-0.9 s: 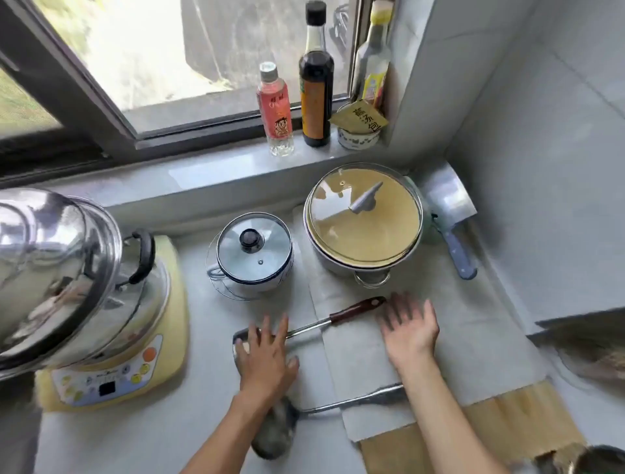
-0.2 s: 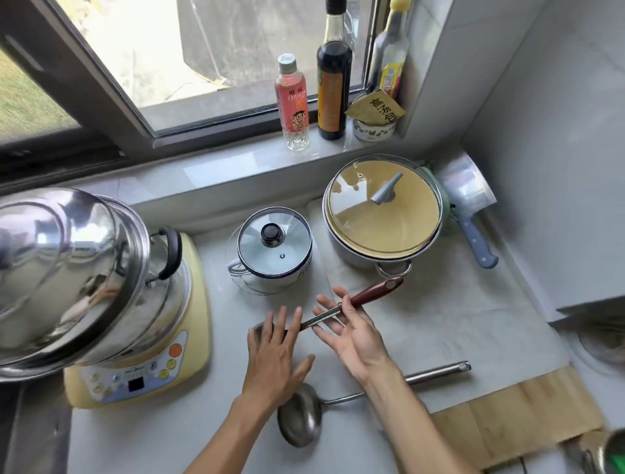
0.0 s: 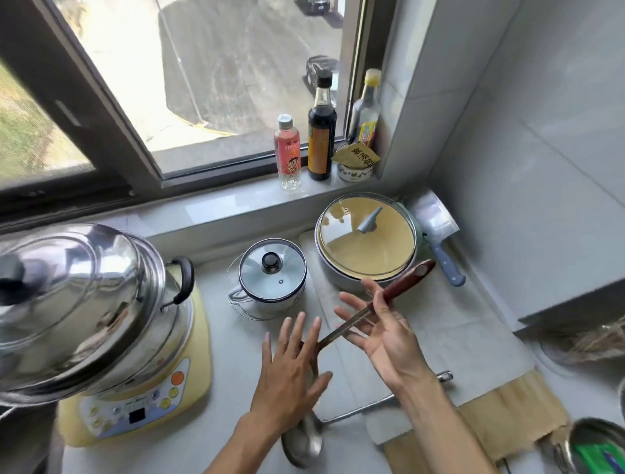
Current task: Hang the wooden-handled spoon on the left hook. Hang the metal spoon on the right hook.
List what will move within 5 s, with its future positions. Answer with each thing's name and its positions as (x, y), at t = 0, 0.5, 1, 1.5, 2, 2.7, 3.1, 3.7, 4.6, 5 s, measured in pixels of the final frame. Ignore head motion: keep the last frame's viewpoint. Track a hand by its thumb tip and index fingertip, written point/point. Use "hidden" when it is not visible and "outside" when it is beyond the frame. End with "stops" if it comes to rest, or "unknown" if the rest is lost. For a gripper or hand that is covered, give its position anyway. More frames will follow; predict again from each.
spatula with dark red wooden handle: (356, 319) (578, 95) (591, 56) (577, 82) (595, 67) (587, 71) stops
all-metal ladle: (366, 408) (366, 408) (366, 408) (366, 408) (366, 408) (366, 408) (366, 408) (366, 408) (366, 386) (443, 318)
left hand: (335, 369)/(319, 314) (522, 226)/(521, 116) (559, 170)/(549, 78) (570, 168)/(550, 103) (573, 149)/(561, 100) (492, 207)/(474, 164) (472, 233)/(460, 189) (363, 411)/(334, 355) (331, 459)/(317, 389) (400, 399)/(385, 325)
right hand: (380, 289)/(364, 276) outside/(610, 6) outside outside (591, 124)/(587, 68) (556, 159)/(553, 115) (523, 182)/(515, 138) (455, 360)/(466, 364) (376, 350)/(372, 338) (467, 261)/(452, 247)

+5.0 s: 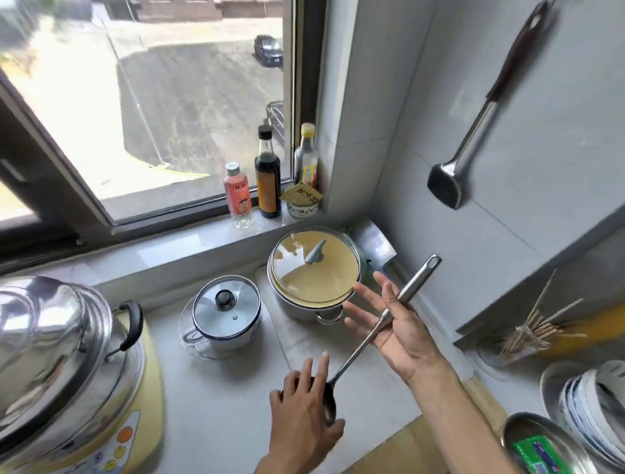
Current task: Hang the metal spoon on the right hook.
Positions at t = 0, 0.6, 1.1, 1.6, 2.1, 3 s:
all-metal ladle: (375, 331) (545, 152) (538, 159) (534, 157) (537, 161) (538, 161)
left hand: (348, 415)/(330, 345) (503, 282)/(478, 203) (499, 280)/(478, 206) (499, 272)/(483, 204) (508, 269)/(491, 199) (464, 205)/(465, 158)
right hand: (389, 279)/(379, 268) (580, 71)/(559, 65) (560, 99)/(534, 97) (529, 192)/(522, 170) (507, 226)/(504, 185) (498, 247)/(503, 210)

